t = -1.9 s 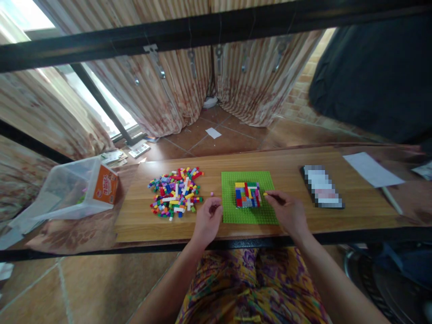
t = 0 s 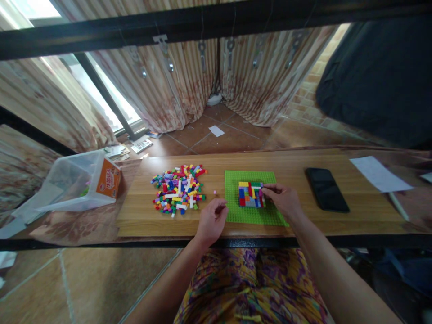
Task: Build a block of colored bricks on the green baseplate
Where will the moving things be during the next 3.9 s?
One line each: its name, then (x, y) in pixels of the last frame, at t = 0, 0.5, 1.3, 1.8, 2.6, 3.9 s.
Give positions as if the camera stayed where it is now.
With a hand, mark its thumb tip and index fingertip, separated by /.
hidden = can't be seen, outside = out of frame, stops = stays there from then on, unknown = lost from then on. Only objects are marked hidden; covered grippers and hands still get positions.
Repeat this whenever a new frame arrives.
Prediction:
left hand: (228, 208)/(229, 207) (227, 209)/(229, 207) (255, 216)/(253, 209) (241, 210)/(244, 202) (240, 213)/(243, 203) (239, 213)/(244, 203)
right hand: (260, 188)/(261, 187) (261, 189)/(261, 189) (256, 220)/(252, 217) (269, 200)/(266, 198) (265, 193)/(262, 191) (264, 192)/(263, 192)

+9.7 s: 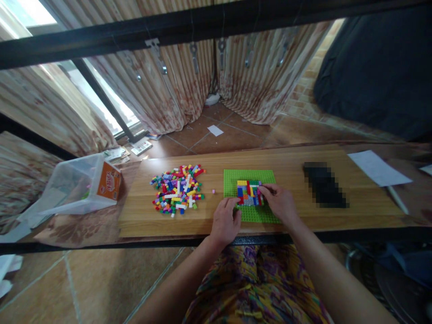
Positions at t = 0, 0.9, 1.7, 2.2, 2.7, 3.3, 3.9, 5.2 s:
small pink brick: (213, 191) hidden hidden (267, 198) (261, 192) (261, 192) (261, 190) hidden
left hand: (237, 212)/(241, 202) (212, 192)/(218, 194) (260, 207)/(257, 205) (253, 206)/(252, 204) (240, 205)/(243, 203) (240, 206)/(243, 205) (240, 206)/(244, 205) (213, 207)/(215, 200)
right hand: (259, 186)/(258, 188) (285, 190)/(279, 192) (258, 213)/(252, 208) (269, 200)/(265, 200) (262, 193)/(259, 192) (260, 193)/(262, 192) (260, 190)/(262, 192) (254, 194)/(258, 183)

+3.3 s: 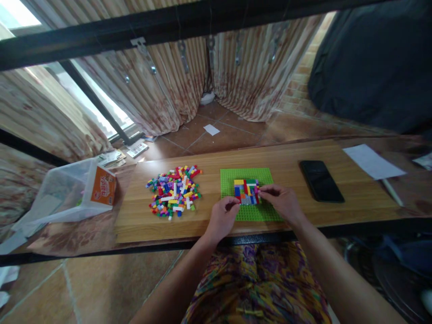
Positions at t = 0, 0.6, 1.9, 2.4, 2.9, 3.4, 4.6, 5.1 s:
red brick: hidden hidden hidden hidden hidden (157, 191) (246, 188) (255, 188)
left hand: (238, 206)/(240, 204) (238, 206)/(241, 205) (210, 208)/(212, 201) (178, 212)/(181, 205) (189, 205)/(190, 198) (160, 194)/(162, 189) (248, 194)/(250, 186) (255, 192)/(255, 184)
right hand: (257, 192)/(259, 191) (257, 189)/(259, 190) (251, 193)/(255, 182) stops

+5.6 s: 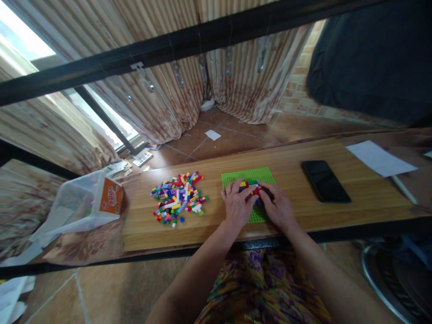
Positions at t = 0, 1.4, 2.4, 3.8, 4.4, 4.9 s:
small blue brick: (182, 220) (182, 220) (182, 220) (182, 220) (216, 220) (253, 221)
left hand: (256, 196)/(256, 188) (254, 199)/(250, 185) (256, 202)/(257, 194) (171, 237)/(165, 223) (183, 221)/(187, 218) (255, 224)/(255, 223)
right hand: (260, 191)/(257, 184) (258, 196)/(253, 190) (255, 188)/(257, 182) (270, 192)/(267, 188) (266, 197)/(264, 193) (256, 226)/(251, 221)

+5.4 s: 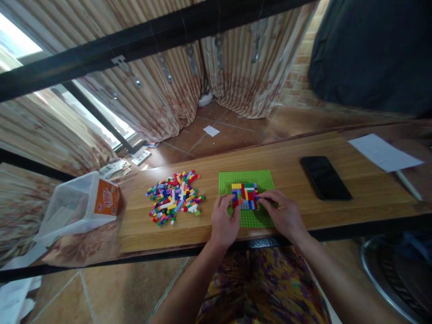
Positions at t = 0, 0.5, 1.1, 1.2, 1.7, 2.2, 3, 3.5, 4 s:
left hand: (236, 206)/(237, 198) (236, 211)/(237, 200) (236, 212)/(238, 199) (238, 215)/(240, 200) (187, 211)/(186, 201) (172, 200)/(174, 201) (236, 202)/(241, 200) (233, 197)/(240, 197) (249, 202)/(247, 198)
right hand: (260, 198)/(257, 199) (254, 198)/(256, 198) (269, 188)/(268, 186) (266, 184)/(264, 184) (260, 187)/(258, 186) (259, 186)/(256, 186) stops

